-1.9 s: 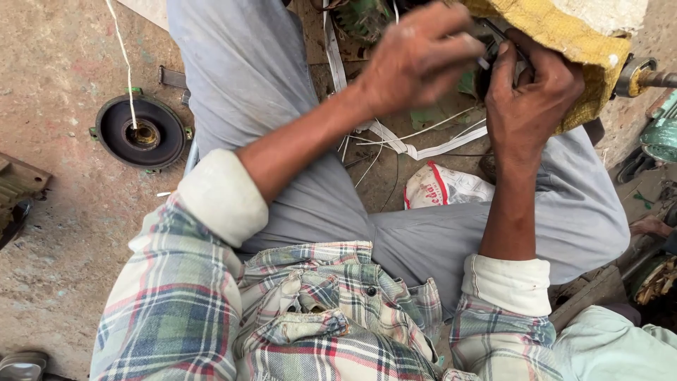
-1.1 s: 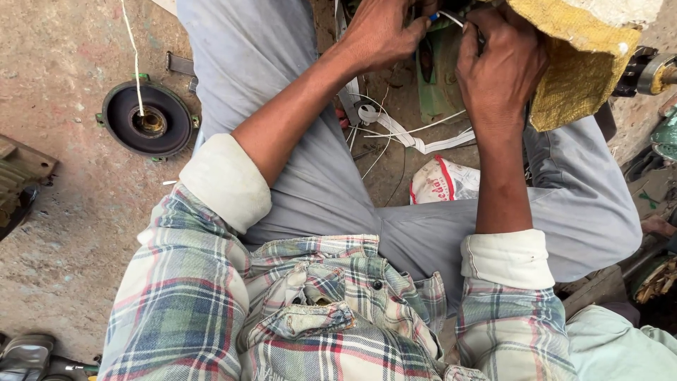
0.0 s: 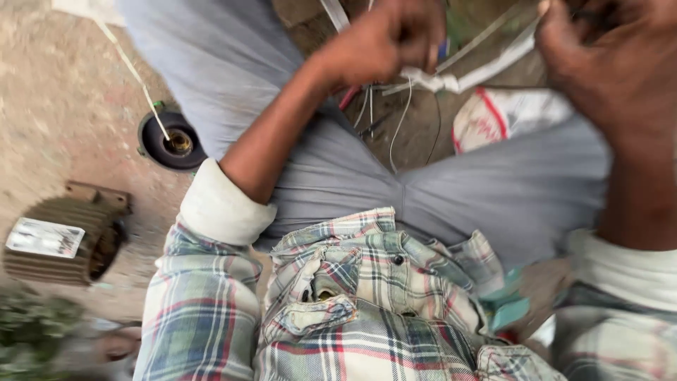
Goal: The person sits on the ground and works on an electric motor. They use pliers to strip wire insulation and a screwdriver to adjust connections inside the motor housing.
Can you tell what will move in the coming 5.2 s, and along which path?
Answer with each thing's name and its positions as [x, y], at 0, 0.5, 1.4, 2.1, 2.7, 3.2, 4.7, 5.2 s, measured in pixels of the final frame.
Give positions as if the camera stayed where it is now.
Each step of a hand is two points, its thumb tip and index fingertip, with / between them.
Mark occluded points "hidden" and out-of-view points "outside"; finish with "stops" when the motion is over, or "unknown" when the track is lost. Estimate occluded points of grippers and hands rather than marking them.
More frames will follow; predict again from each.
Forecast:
metal scissors: [367, 55] [367, 55] [395, 118] [462, 69] [502, 91] [491, 69] hidden [379, 121]
long black insulation sleeve: [441, 0] [437, 62] [456, 11] outside outside outside [412, 60] [412, 60]
left hand: [418, 58]/[425, 55] [392, 116]/[393, 113] [372, 143]/[360, 153] [461, 123]/[482, 85] [495, 147]/[499, 121] [470, 128]/[517, 12] [403, 121]/[407, 114] unknown
right hand: [568, 28]/[570, 38] [509, 78]/[522, 76] [540, 56]/[535, 43] [540, 5]/[521, 4] outside [538, 22]/[536, 18] [501, 65]/[507, 57] [587, 10]/[591, 11]

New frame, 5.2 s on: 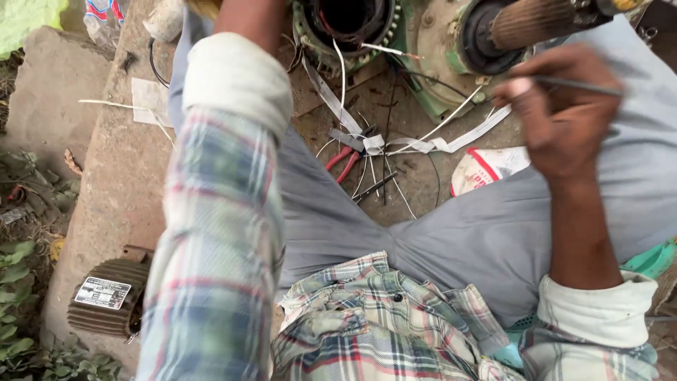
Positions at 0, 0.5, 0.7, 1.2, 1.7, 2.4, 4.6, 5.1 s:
white woven sack with yellow rim: outside [240, 14] hidden hidden hidden hidden hidden hidden
short black insulation sleeve: [571, 85] [471, 65] [467, 63] [473, 58] [467, 59] [470, 57] hidden hidden
white lead wire with copper tip: [389, 51] [389, 51] [413, 55] [416, 55] [417, 55] [418, 58] hidden hidden
right hand: [515, 74]/[522, 74] [447, 65]/[445, 56] [445, 62]/[446, 55] [450, 56]/[450, 51] [444, 59]/[444, 53] [448, 55]/[444, 55] [368, 153]/[364, 147] [364, 159]/[360, 155]

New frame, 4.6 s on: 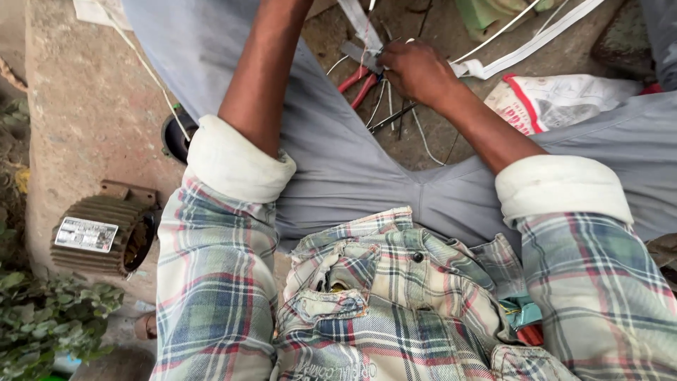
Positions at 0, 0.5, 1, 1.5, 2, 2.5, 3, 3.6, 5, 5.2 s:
right hand: [391, 72]/[385, 64] [386, 80]/[380, 75] outside outside outside outside outside outside outside outside

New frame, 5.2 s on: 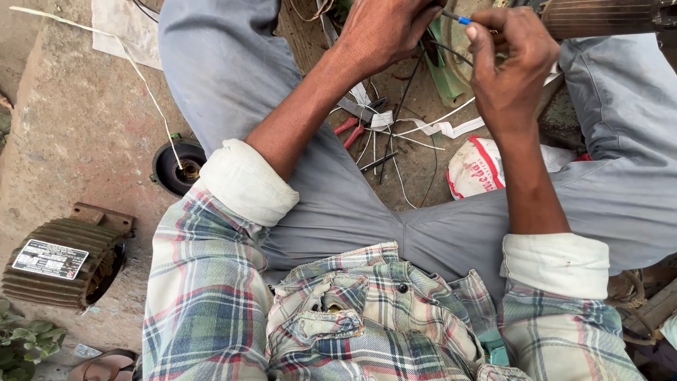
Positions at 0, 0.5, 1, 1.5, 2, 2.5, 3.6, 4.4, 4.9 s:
short black insulation sleeve: [449, 15] [442, 9] [439, 4] [440, 5] [447, 12] [447, 20] [451, 31] stops
small blue sleeve: [467, 21] [465, 15] [462, 6] [466, 8] [472, 18] hidden hidden hidden hidden
white lead wire with copper tip: hidden [487, 20] [487, 8] [491, 9] [492, 23] hidden [493, 34] [493, 34] hidden
left hand: [436, 12]/[432, 4] [428, 12]/[426, 3] [426, 6]/outside [424, 9]/outside [432, 13]/outside [432, 17]/[434, 9] outside [392, 18]/[388, 14] [463, 157]/[467, 144]
right hand: [477, 23]/[474, 24] [457, 18]/[462, 7] [455, 9]/outside [460, 10]/outside [466, 29]/[473, 19] [471, 30]/[475, 35] [534, 97]/[550, 52] [465, 116]/[472, 82] [472, 105]/[476, 97]

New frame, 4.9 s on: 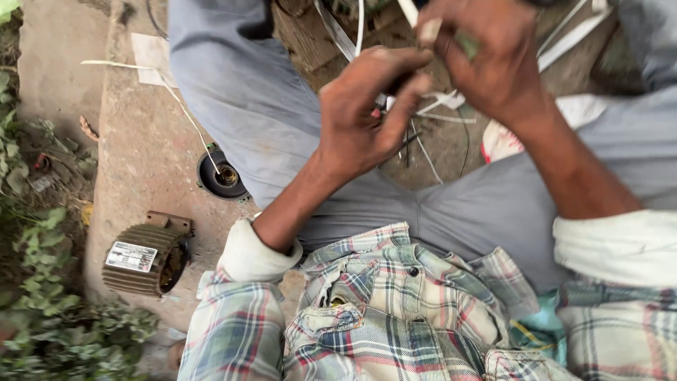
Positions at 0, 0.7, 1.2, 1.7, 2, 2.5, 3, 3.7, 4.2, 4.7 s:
metal scissors: [405, 143] hidden hidden [426, 142] [417, 108] [371, 71] [412, 74] [424, 73] [442, 14] [453, 10]
long white insulation sleeve: [409, 12] [465, 7] outside outside outside outside outside outside outside outside
left hand: [426, 92]/[424, 76] [398, 146]/[396, 144] [394, 147]/[396, 144] [422, 154]/[438, 115] [402, 137]/[405, 67] [376, 95]/[388, 120] [429, 115]/[424, 105] [442, 131]/[426, 88] [420, 83]/outside [423, 90]/outside
right hand: [445, 39]/[446, 28] [468, 8]/[463, 6] [452, 2]/outside outside outside outside outside outside outside outside

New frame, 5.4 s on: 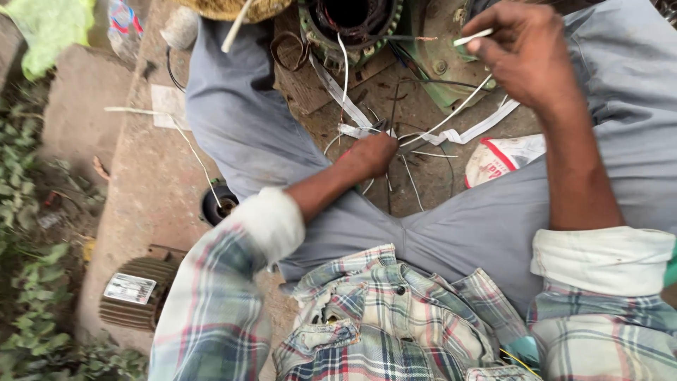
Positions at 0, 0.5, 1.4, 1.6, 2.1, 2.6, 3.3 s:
short black insulation sleeve: [399, 37] [403, 38] [411, 39] [410, 41] [403, 36] [400, 31] [396, 23]
short white insulation sleeve: [473, 37] [454, 34] [437, 44] [419, 43] [416, 39] [407, 22] [409, 21]
left hand: [382, 165]/[391, 154] [398, 63]/[405, 28] [399, 47]/[402, 33] [398, 47]/[399, 33] [391, 43]/[393, 26] [369, 29]/[369, 16] [373, 28]/[371, 15]
right hand: [475, 42]/[467, 30] [455, 37]/[451, 32] [439, 45]/[438, 38] [431, 43]/[431, 47] [409, 43]/[415, 42] [394, 27]/[390, 15] [411, 26]/[414, 21]

